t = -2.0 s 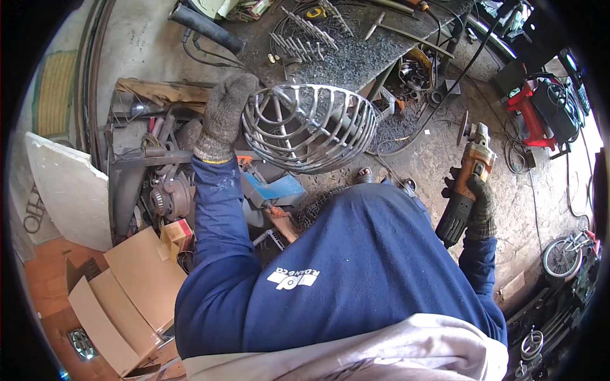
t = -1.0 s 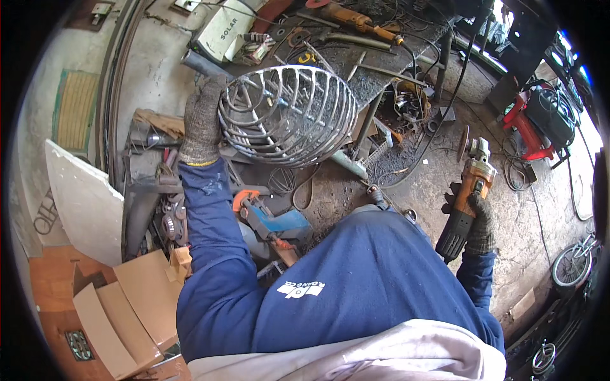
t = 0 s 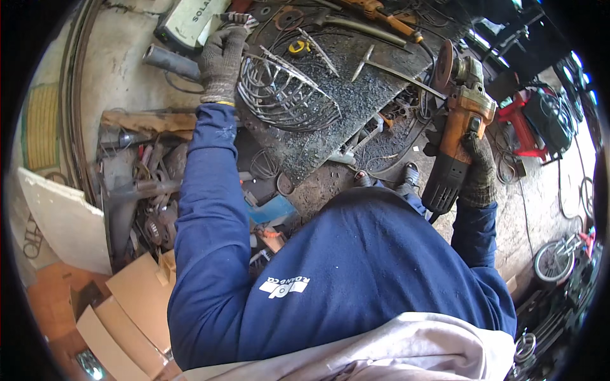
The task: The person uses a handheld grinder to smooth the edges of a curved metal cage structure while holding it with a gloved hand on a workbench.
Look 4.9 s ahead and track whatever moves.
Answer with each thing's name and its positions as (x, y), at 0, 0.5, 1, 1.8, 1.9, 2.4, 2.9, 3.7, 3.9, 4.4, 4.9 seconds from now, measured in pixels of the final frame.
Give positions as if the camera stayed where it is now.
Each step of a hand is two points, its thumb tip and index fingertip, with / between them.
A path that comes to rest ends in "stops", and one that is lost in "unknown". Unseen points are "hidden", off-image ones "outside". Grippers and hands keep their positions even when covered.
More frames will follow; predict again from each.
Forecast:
curved metal wire cage: (285, 93) (267, 104) (273, 94) (271, 99) (271, 100) (265, 97) (248, 140) (289, 142) (325, 147) (343, 98) (336, 120)
orange and black angle grinder: (462, 129) (459, 93) (445, 66) (197, 143) (195, 129) (218, 83) (233, 78) (233, 81) (240, 103) stops
left hand: (241, 33)/(239, 39) (198, 83)/(206, 82) (316, 141)/(285, 117) (241, 176)/(218, 165) (229, 160)/(208, 156) (239, 109)/(220, 105) (252, 96)/(230, 95) (243, 112)/(238, 110) (269, 139)/(279, 132) (284, 144)/(281, 128) (287, 143)/(285, 125)
right hand: (471, 139)/(450, 113) (467, 96)/(441, 83) (451, 77)/(432, 59) (313, 129)/(325, 77) (306, 134)/(320, 82) (275, 120)/(291, 108) (280, 190)/(278, 171) (348, 186)/(328, 178) (374, 182)/(351, 183) (398, 95)/(388, 50) (380, 64)/(353, 45)

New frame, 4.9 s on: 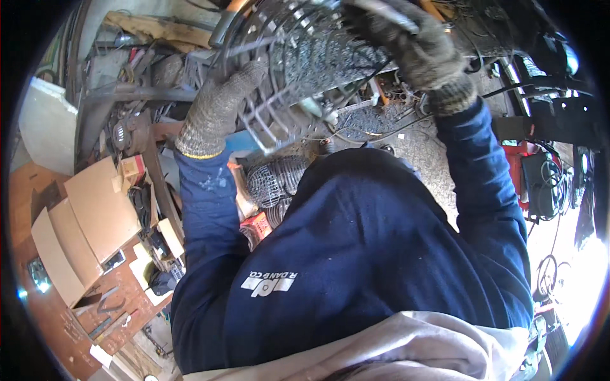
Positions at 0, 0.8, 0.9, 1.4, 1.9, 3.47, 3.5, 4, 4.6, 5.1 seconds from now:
curved metal wire cage: (310, 67) (278, 64) (276, 65) (309, 52) (334, 52) (331, 47) (332, 47) (331, 45) (326, 42) (329, 40)
metal chipping hammer: hidden (404, 36) (404, 36) (374, 101) (351, 89) (353, 105) (348, 102) (351, 90) (368, 92) (368, 71)
left hand: (250, 74)/(258, 57) (235, 75)/(234, 62) (238, 74)/(236, 62) (275, 61)/(267, 42) (285, 67)/(274, 45) (284, 54)/(278, 35) (282, 53)/(276, 35) (286, 52)/(278, 33) (281, 49)/(282, 29) (286, 35)/(274, 20)
right hand: (377, 23)/outside (414, 48)/(416, 47) (413, 46)/(416, 43) (371, 116)/(371, 109) (351, 107)/(353, 100) (346, 109)/(346, 93) (346, 109)/(346, 94) (354, 102)/(354, 96) (365, 106)/(364, 97) (362, 91)/(366, 83)

